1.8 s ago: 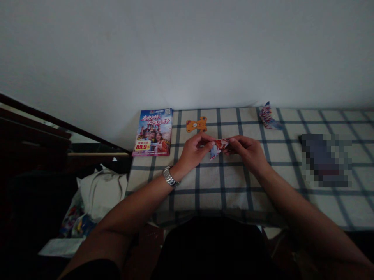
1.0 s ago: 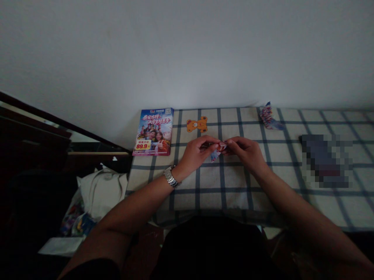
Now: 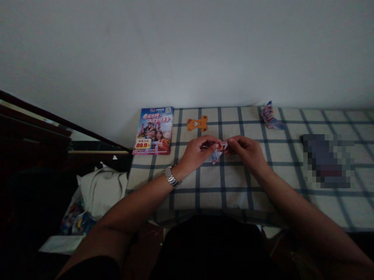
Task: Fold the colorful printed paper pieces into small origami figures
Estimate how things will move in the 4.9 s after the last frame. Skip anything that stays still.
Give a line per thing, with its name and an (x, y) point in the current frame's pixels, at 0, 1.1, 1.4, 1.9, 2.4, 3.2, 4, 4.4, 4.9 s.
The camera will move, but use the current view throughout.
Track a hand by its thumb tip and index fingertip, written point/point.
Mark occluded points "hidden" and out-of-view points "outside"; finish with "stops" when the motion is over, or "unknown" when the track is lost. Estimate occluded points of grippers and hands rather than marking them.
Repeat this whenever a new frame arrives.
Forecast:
left hand: (219, 145)/(221, 143) (219, 147)/(218, 144) (220, 148)/(219, 145) (220, 147)/(218, 147) (221, 148)/(217, 148) (221, 148)/(217, 151) (220, 149)/(219, 151) stops
right hand: (229, 140)/(225, 145) (222, 148)/(223, 150) (223, 147)/(224, 153) (222, 149)/(221, 151) (220, 152)/(221, 158) (219, 153)/(218, 156) (221, 150)/(221, 151) (225, 149)/(224, 151) (225, 148)/(222, 147)

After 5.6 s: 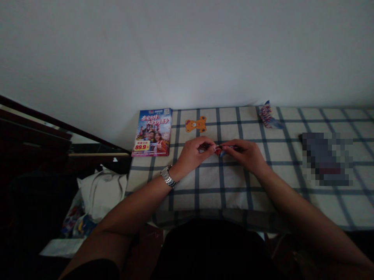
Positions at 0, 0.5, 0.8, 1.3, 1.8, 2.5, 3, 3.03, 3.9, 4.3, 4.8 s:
colorful partly folded origami paper: (219, 150) (219, 151) (218, 150) (217, 149) (217, 149) (216, 147) (216, 142) (216, 142) (220, 148) (220, 150) (217, 148)
left hand: (216, 148)/(215, 148) (218, 150)/(217, 151) (216, 149)/(215, 151) (217, 150)/(217, 151) (217, 149)/(216, 150) (213, 145)/(213, 146) (212, 142)/(209, 143) (212, 143)/(210, 142) (219, 153)/(217, 153) (221, 156)/(219, 150) (220, 149)/(216, 141)
right hand: (223, 148)/(221, 147) (222, 151)/(219, 151) (222, 150)/(220, 148) (222, 150)/(218, 147) (223, 148)/(220, 146) (225, 147)/(220, 146) (224, 147)/(222, 139) (224, 147)/(222, 139) (224, 150)/(220, 148) (223, 149)/(220, 144) (218, 154)/(218, 143)

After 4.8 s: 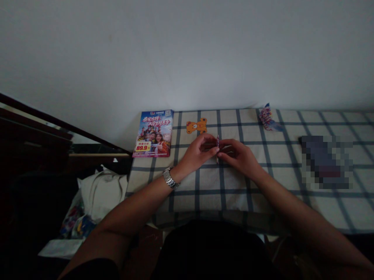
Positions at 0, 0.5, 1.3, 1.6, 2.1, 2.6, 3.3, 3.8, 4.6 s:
left hand: (221, 150)/(217, 142) (219, 149)/(217, 141) (216, 149)/(220, 142) (215, 148)/(221, 143) (218, 150)/(219, 146) (218, 150)/(217, 146) (217, 146)/(216, 145) (216, 145)/(215, 145) (218, 152)/(214, 154)
right hand: (219, 155)/(218, 145) (220, 153)/(219, 144) (226, 147)/(222, 141) (226, 146)/(223, 142) (223, 151)/(221, 145) (218, 157)/(219, 148) (218, 157)/(220, 151) (219, 157)/(219, 151) (220, 154)/(220, 150)

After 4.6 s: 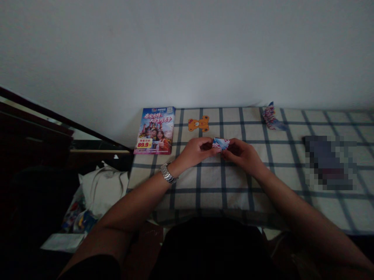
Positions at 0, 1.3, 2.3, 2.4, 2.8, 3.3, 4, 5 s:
colorful partly folded origami paper: (220, 145) (221, 146) (220, 149) (219, 149) (220, 150) (219, 152) (221, 155) (218, 157)
right hand: (222, 153)/(222, 148) (223, 151)/(225, 149) (222, 153)/(221, 154) (222, 153)/(221, 154) (222, 153)/(221, 155) (223, 154)/(222, 158) (223, 150)/(224, 157) (220, 154)/(222, 162)

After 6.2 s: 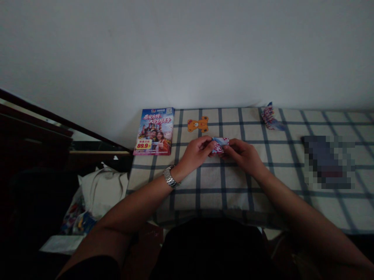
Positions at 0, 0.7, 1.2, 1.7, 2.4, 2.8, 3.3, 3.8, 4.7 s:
colorful partly folded origami paper: (220, 145) (219, 154) (220, 154) (219, 153) (218, 149) stops
left hand: (218, 143)/(215, 147) (220, 149)/(216, 154) (221, 149)/(218, 152) (219, 149)/(219, 150) (217, 144)/(215, 142) (213, 140)/(211, 138) (213, 142)/(212, 140) (210, 143)/(213, 141) (214, 154)/(213, 149)
right hand: (223, 148)/(222, 148) (222, 152)/(221, 151) (222, 151)/(222, 151) (222, 151)/(221, 151) (225, 147)/(223, 145) (229, 143)/(226, 142) (229, 146)/(225, 137) (227, 152)/(224, 148) (227, 153)/(222, 147)

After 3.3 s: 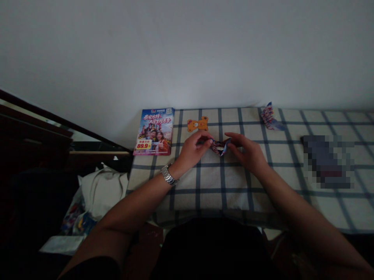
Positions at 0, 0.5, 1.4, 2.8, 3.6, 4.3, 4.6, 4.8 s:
left hand: (213, 142)/(212, 140) (210, 143)/(213, 141) (214, 154)/(213, 149) (212, 148)/(211, 144) (215, 152)/(216, 149) stops
right hand: (229, 146)/(224, 137) (227, 152)/(224, 148) (227, 153)/(222, 147) (227, 149)/(230, 148) (225, 153)/(226, 153) (225, 151)/(228, 144) (223, 151)/(222, 147) (223, 151)/(223, 149)

